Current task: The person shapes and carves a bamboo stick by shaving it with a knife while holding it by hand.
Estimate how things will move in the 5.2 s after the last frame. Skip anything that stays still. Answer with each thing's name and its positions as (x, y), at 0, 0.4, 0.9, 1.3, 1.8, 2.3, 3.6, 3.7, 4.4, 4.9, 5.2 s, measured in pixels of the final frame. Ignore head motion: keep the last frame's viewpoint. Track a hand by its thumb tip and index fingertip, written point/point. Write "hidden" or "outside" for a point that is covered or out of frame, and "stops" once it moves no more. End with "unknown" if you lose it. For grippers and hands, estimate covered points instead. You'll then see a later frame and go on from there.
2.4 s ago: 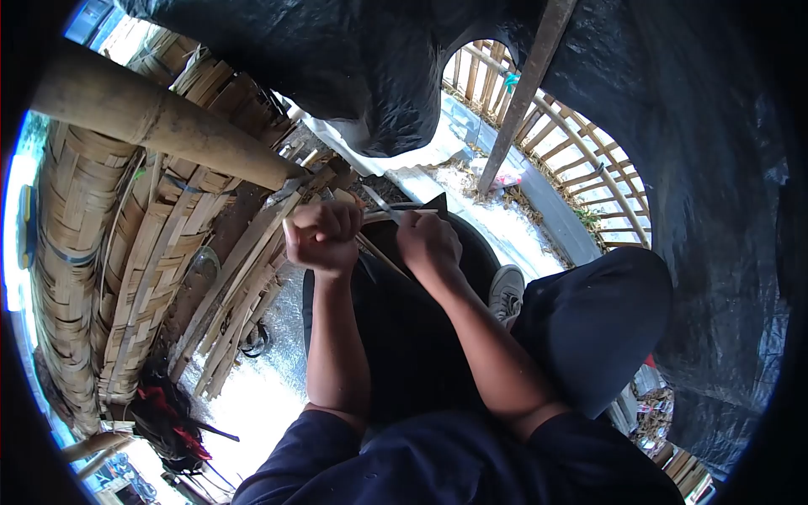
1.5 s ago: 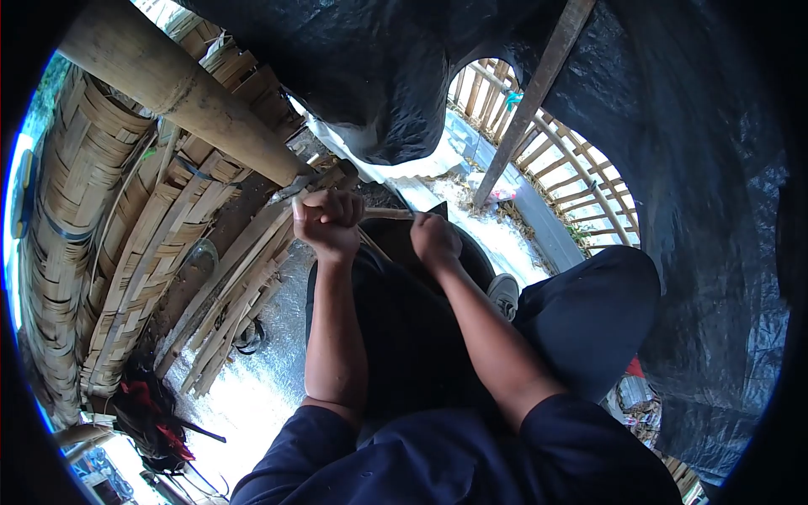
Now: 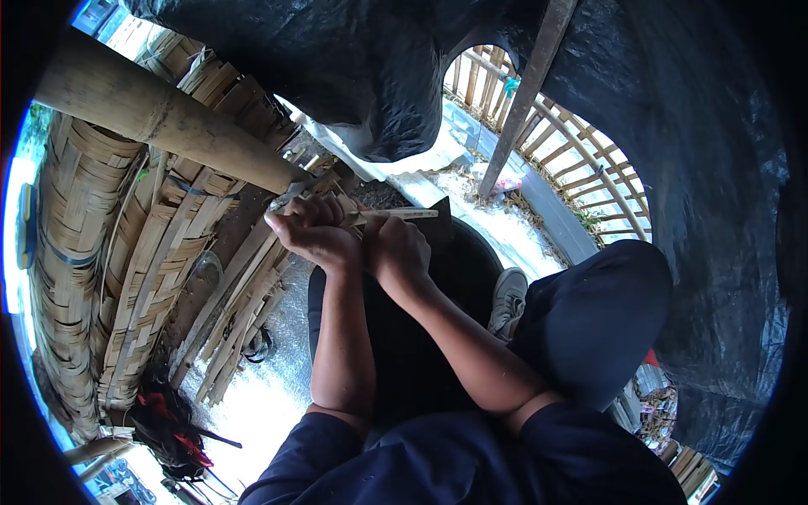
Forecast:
knife with blue handle: (362, 222) (384, 214) (380, 217) (379, 219) (376, 218) (398, 217) (371, 217) (369, 218) (370, 219) (390, 207) (363, 210)
left hand: (261, 215)/(311, 226) (273, 223)/(323, 229) (266, 219)/(315, 229) (261, 222)/(303, 234) (263, 218)/(311, 231) (260, 219)/(307, 230) (256, 211)/(300, 228) (256, 217)/(300, 230) (257, 219)/(294, 236) (229, 237)/(280, 226) (231, 226)/(279, 221)
right hand: (383, 212)/(389, 236) (398, 214)/(404, 237) (397, 218)/(403, 241) (390, 217)/(395, 238) (391, 218)/(394, 242) (403, 213)/(407, 237) (400, 215)/(401, 238) (384, 217)/(389, 240) (385, 211)/(389, 234) (388, 208)/(392, 240) (372, 211)/(381, 243)

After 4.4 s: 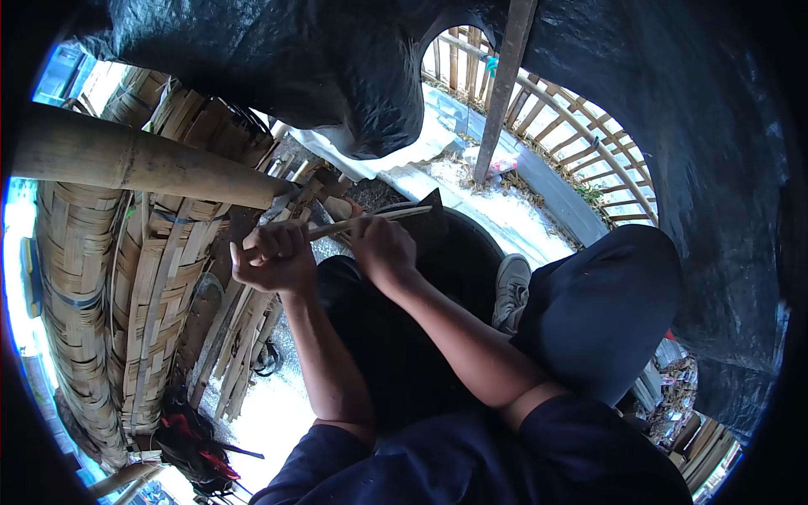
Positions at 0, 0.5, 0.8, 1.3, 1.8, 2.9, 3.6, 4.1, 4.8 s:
knife with blue handle: (350, 227) (371, 211) (342, 219) (329, 216) (362, 213) (364, 212) (330, 222) (348, 218) (408, 220)
left hand: (230, 248)/(269, 258) (208, 268)/(257, 249) (209, 257)/(256, 244) (210, 257)/(259, 243) (209, 259)/(256, 246) (207, 254)/(257, 241) (210, 259)/(254, 245) (214, 261)/(257, 248) (215, 248)/(264, 234)
right hand: (363, 217)/(372, 239) (368, 212)/(378, 244) (350, 219)/(365, 250) (334, 220)/(353, 257) (365, 208)/(378, 243) (374, 209)/(384, 245) (337, 220)/(354, 241) (351, 214)/(365, 240) (408, 214)/(422, 237)

